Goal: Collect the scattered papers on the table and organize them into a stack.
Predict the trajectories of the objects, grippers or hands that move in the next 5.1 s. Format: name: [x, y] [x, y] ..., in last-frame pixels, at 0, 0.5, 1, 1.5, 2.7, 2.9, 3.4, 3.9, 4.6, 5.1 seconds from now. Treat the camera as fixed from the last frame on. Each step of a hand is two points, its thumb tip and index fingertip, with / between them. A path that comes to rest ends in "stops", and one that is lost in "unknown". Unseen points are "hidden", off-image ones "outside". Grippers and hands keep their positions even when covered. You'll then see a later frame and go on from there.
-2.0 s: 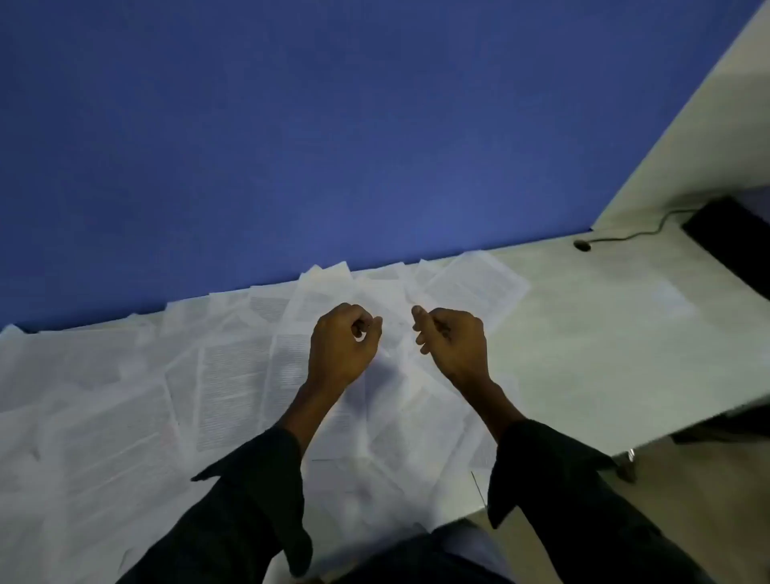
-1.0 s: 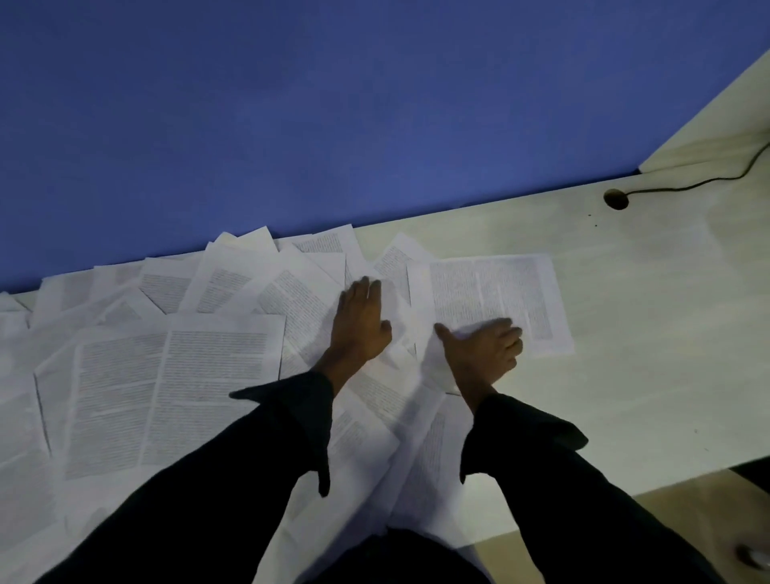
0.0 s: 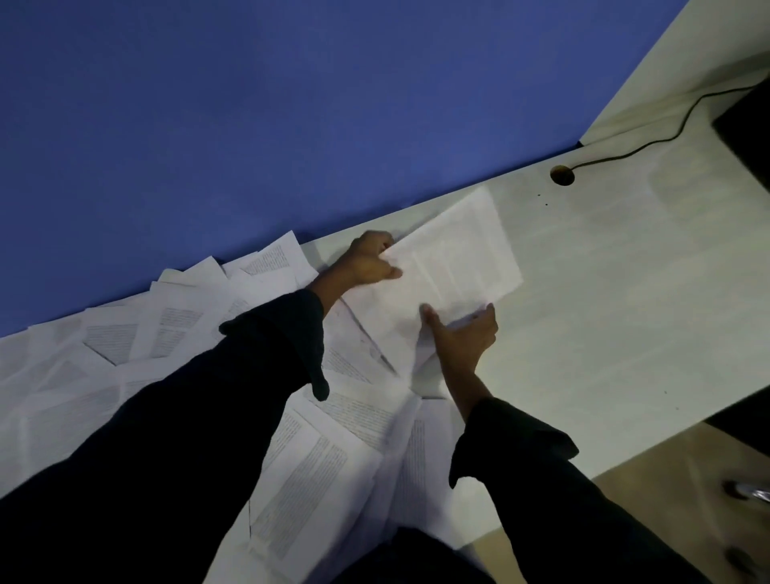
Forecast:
bunch of white printed sheets: [436, 277] [431, 219] [328, 382] [224, 472] [132, 490] [123, 484] [125, 496] [125, 500] [140, 527] [185, 528]
left hand: [402, 272]/[391, 251] [331, 259]/[335, 260] [260, 402]/[257, 394] [239, 501]/[235, 459] [109, 489]/[33, 512] [108, 478]/[41, 501] [143, 485]/[129, 458] [154, 498]/[124, 494] [133, 527]/[121, 505] [173, 557]/[182, 506]
right hand: [415, 306]/[472, 305] [455, 255]/[467, 252] [369, 410]/[378, 385] [290, 447]/[302, 425] [224, 461]/[228, 443] [172, 475]/[224, 419] [149, 487]/[206, 425] [178, 460]/[239, 415] [259, 478]/[317, 417] [216, 499]/[246, 455]

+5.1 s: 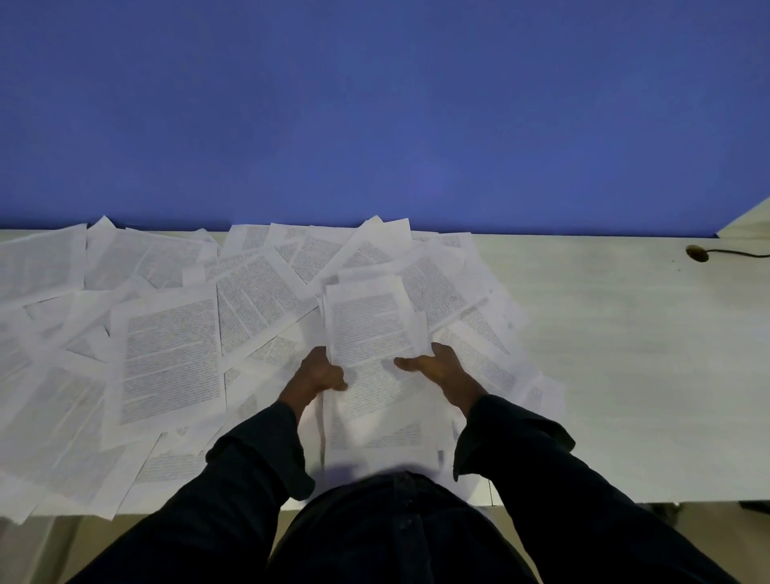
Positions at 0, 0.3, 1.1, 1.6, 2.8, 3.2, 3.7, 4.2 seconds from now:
bunch of white printed sheets: [379, 365] [381, 362] [301, 320] [360, 354] [387, 377] [389, 387] [363, 341] [373, 370]
left hand: [352, 390]/[351, 368] [352, 393]/[365, 363] [294, 332]/[293, 324] [321, 342]/[321, 336] [369, 389]/[374, 370] [375, 397]/[376, 381] [365, 361]/[357, 350] [322, 365]/[339, 343]
right hand: [392, 364]/[404, 354] [410, 341]/[418, 341] [472, 342]/[474, 344] [456, 350]/[456, 348] [406, 381]/[397, 373] [408, 391]/[399, 384] [404, 369]/[402, 358] [417, 364]/[408, 351]

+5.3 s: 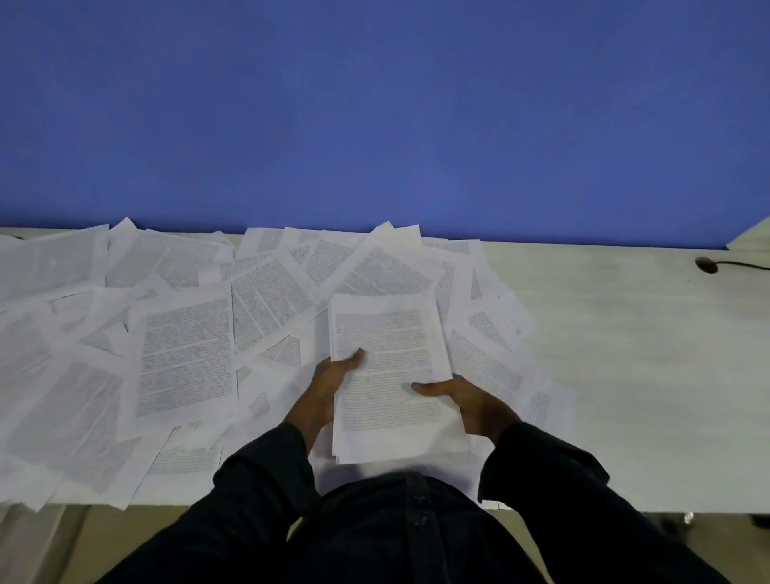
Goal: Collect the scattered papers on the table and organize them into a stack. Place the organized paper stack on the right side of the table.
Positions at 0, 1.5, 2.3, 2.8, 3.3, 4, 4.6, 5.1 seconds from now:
bunch of white printed sheets: [391, 377] [602, 404] [649, 419] stops
bunch of white printed sheets: hidden [473, 387] [473, 387] [469, 412] [475, 419] [482, 437] [473, 392] [454, 410]
left hand: [374, 358]/[371, 353] [576, 406]/[573, 396] [526, 397]/[513, 370] [494, 494]/[473, 414] [503, 487]/[460, 412] [441, 450]/[456, 438] [482, 455]/[447, 415] [476, 455]/[460, 473]
right hand: [411, 389]/[402, 378] [668, 427]/[663, 424] [546, 408]/[561, 376] [491, 462]/[540, 440] [524, 476]/[525, 452] [583, 409]/[550, 428] [532, 396]/[546, 376] [503, 378]/[531, 363]

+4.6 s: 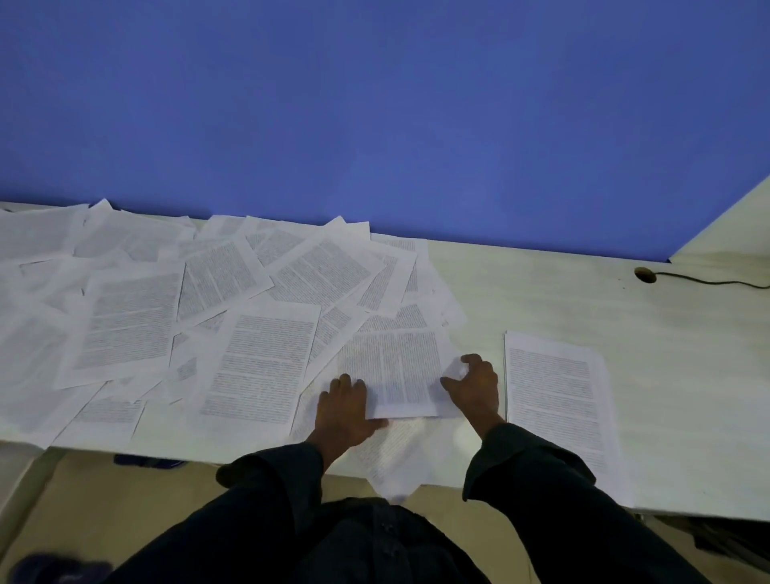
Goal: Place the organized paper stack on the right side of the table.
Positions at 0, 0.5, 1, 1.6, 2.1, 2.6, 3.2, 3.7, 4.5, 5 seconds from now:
bunch of white printed sheets: [397, 376] [375, 391] [382, 392] [422, 403] [391, 401] [393, 398] [379, 408] [390, 401] [348, 353] [339, 351]
left hand: [382, 427]/[358, 390] [371, 424]/[357, 441] [362, 399]/[341, 411] [395, 379]/[384, 369] [373, 366]/[364, 356] [375, 359]/[380, 345] [369, 375]/[373, 364] [375, 382]/[379, 353] [319, 346]/[326, 344] [293, 334]/[296, 339]
right hand: [441, 378]/[460, 362] [417, 360]/[451, 350] [424, 419]/[426, 411] [443, 446]/[442, 436] [442, 460]/[450, 457] [434, 399]/[453, 393] [460, 417]/[458, 411] [404, 416]/[410, 403] [401, 422]/[448, 437] [456, 406]/[459, 392]

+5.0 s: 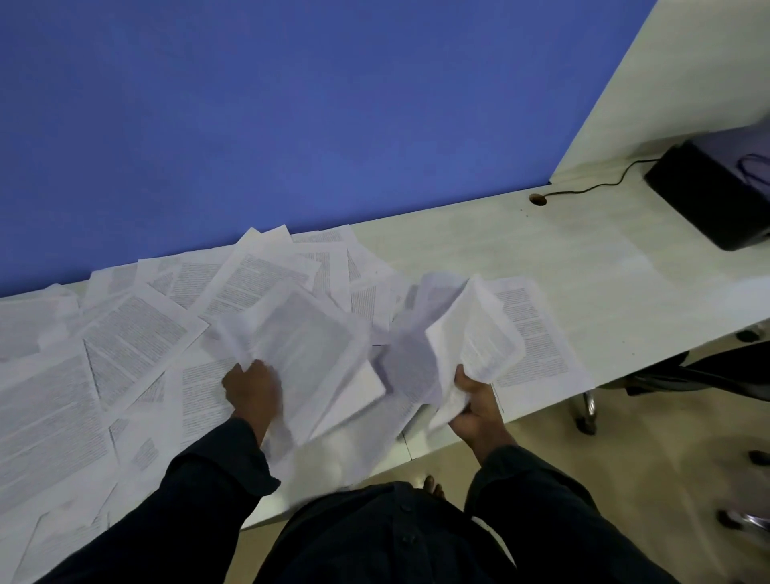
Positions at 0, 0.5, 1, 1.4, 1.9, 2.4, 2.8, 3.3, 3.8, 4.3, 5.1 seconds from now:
bunch of white printed sheets: [307, 364] [341, 383] [311, 390] [321, 358] [358, 343] [339, 343] [331, 364] [341, 363] [338, 358] [335, 376] [341, 389]
left hand: [258, 367]/[262, 370] [307, 358]/[301, 357] [276, 369]/[283, 369] [264, 335]/[222, 313] [306, 319]/[302, 318] [277, 385]/[267, 381] [301, 356]/[259, 373] [320, 366]/[301, 365] [311, 355]/[315, 336] [292, 297]/[285, 310] [290, 310]/[295, 330]
right hand: [446, 368]/[441, 355] [418, 336]/[416, 325] [419, 356]/[430, 352] [427, 344]/[435, 351] [433, 328]/[426, 325] [380, 345]/[388, 341] [375, 339]/[378, 329] [340, 352]/[373, 346] [365, 349]/[352, 331] [356, 295]/[362, 304] [364, 302]/[375, 324]

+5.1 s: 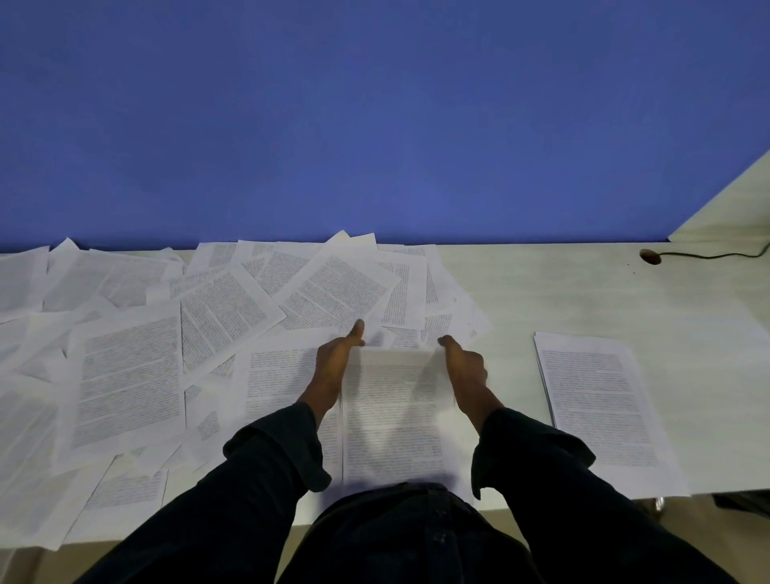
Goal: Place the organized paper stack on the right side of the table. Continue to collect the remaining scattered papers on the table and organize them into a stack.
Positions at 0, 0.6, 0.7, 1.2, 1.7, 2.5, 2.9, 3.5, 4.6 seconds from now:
bunch of white printed sheets: [398, 415] [422, 414] [438, 403] [541, 389] [600, 410] stops
bunch of white printed sheets: [277, 385] [277, 385] [277, 385] [277, 385] [277, 385] [290, 400] [314, 362] [340, 328] [332, 381]
left hand: [368, 324]/[367, 344] [392, 375]/[386, 374] [418, 406]/[408, 396] [500, 411]/[501, 409] [587, 435]/[553, 417] [274, 438]/[223, 449] [280, 369]/[264, 380] [321, 307]/[291, 273] [328, 335]/[321, 349]
right hand: [442, 333]/[447, 357] [448, 426]/[451, 414] [464, 428]/[468, 415] [580, 445]/[589, 442] [668, 463]/[691, 449] [337, 411]/[365, 394] [315, 378]/[337, 376] [346, 344]/[397, 367] [349, 324]/[342, 344]

